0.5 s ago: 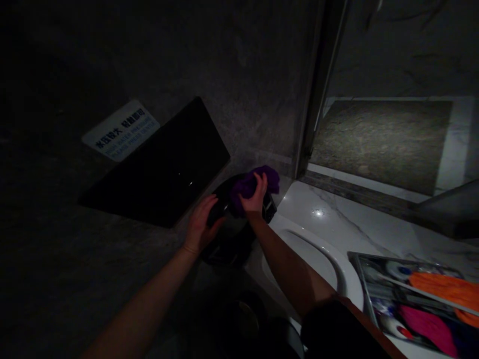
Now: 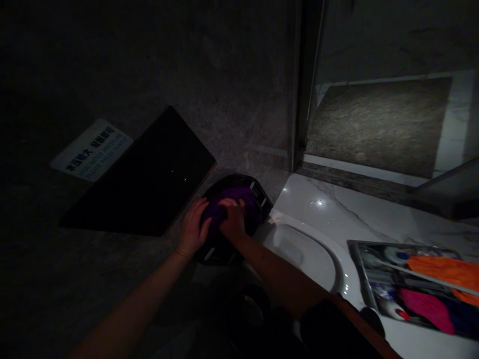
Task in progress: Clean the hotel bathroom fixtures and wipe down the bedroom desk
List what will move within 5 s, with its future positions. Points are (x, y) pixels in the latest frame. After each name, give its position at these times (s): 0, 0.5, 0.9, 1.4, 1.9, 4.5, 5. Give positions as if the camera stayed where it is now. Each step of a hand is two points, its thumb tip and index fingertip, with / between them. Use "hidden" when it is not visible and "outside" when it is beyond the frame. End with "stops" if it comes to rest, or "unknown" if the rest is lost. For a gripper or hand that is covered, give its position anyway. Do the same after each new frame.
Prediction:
purple cloth: (234, 202) (217, 226) (243, 193) (210, 251) (268, 234) (259, 239) (261, 245)
black toilet seat: (231, 221) (229, 218) (229, 219) (229, 216) (220, 221) hidden hidden
right hand: (218, 217)/(215, 207) (207, 239)/(202, 219) (231, 195)/(238, 185) (210, 265)/(200, 246) (261, 228)/(259, 215) (258, 237)/(259, 226) (255, 248)/(253, 237)

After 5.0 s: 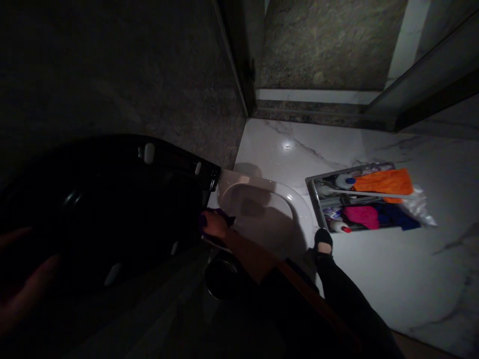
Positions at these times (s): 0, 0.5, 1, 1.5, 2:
purple cloth: (211, 221) (180, 287) (183, 239) (211, 195) (142, 263)
black toilet seat: hidden (111, 224) (94, 222) (103, 219) (103, 225)
black toilet lid: hidden (110, 214) (93, 214) (101, 212) (100, 216)
right hand: (204, 228)/(201, 216) (174, 255)/(170, 234) (173, 241)/(173, 233) (197, 216)/(192, 213) (121, 295)/(121, 266)

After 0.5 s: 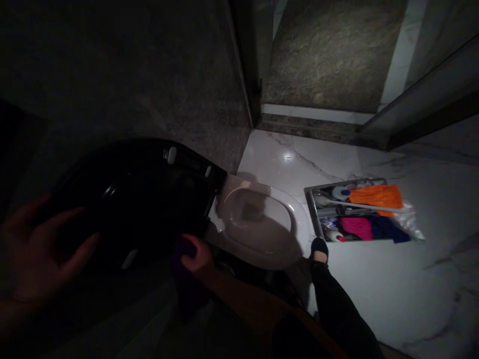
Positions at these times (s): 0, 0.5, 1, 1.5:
purple cloth: (187, 274) (190, 232) (218, 194) (154, 249)
black toilet seat: (142, 207) (133, 204) (137, 203) (137, 207)
black toilet lid: (142, 199) (133, 197) (137, 197) (136, 200)
left hand: (101, 231)/(81, 200) (101, 231)/(72, 203) (100, 230)/(70, 202) (92, 232)/(68, 206)
right hand: (183, 245)/(180, 226) (181, 234)/(181, 226) (204, 213)/(200, 209) (135, 276)/(136, 250)

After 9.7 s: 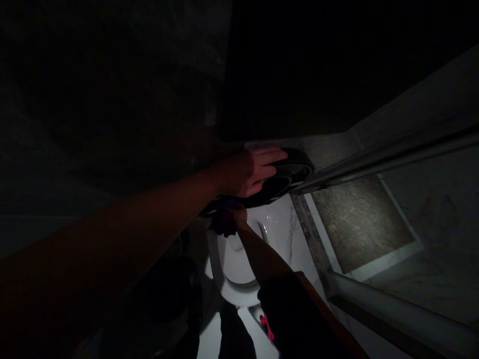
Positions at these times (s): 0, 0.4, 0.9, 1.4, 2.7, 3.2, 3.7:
purple cloth: (226, 217) (242, 210) (239, 221) (238, 221) (272, 206) (222, 256) (349, 310)
black toilet seat: (260, 185) (261, 188) (259, 190) (260, 191) (272, 192) (280, 208) (311, 338)
black toilet lid: (266, 177) (268, 180) (265, 183) (266, 184) (275, 179) (284, 199) (304, 257)
left hand: (264, 180)/(271, 178) (262, 180)/(271, 178) (262, 180)/(271, 179) (262, 181)/(271, 180) (273, 177)/(289, 161) (287, 198)/(290, 162) (306, 323)/(327, 283)
right hand: (227, 209)/(231, 204) (238, 206)/(245, 204) (233, 211)/(244, 204) (233, 210)/(245, 203) (286, 199)/(283, 189) (220, 244)/(222, 229) (362, 299)/(353, 285)

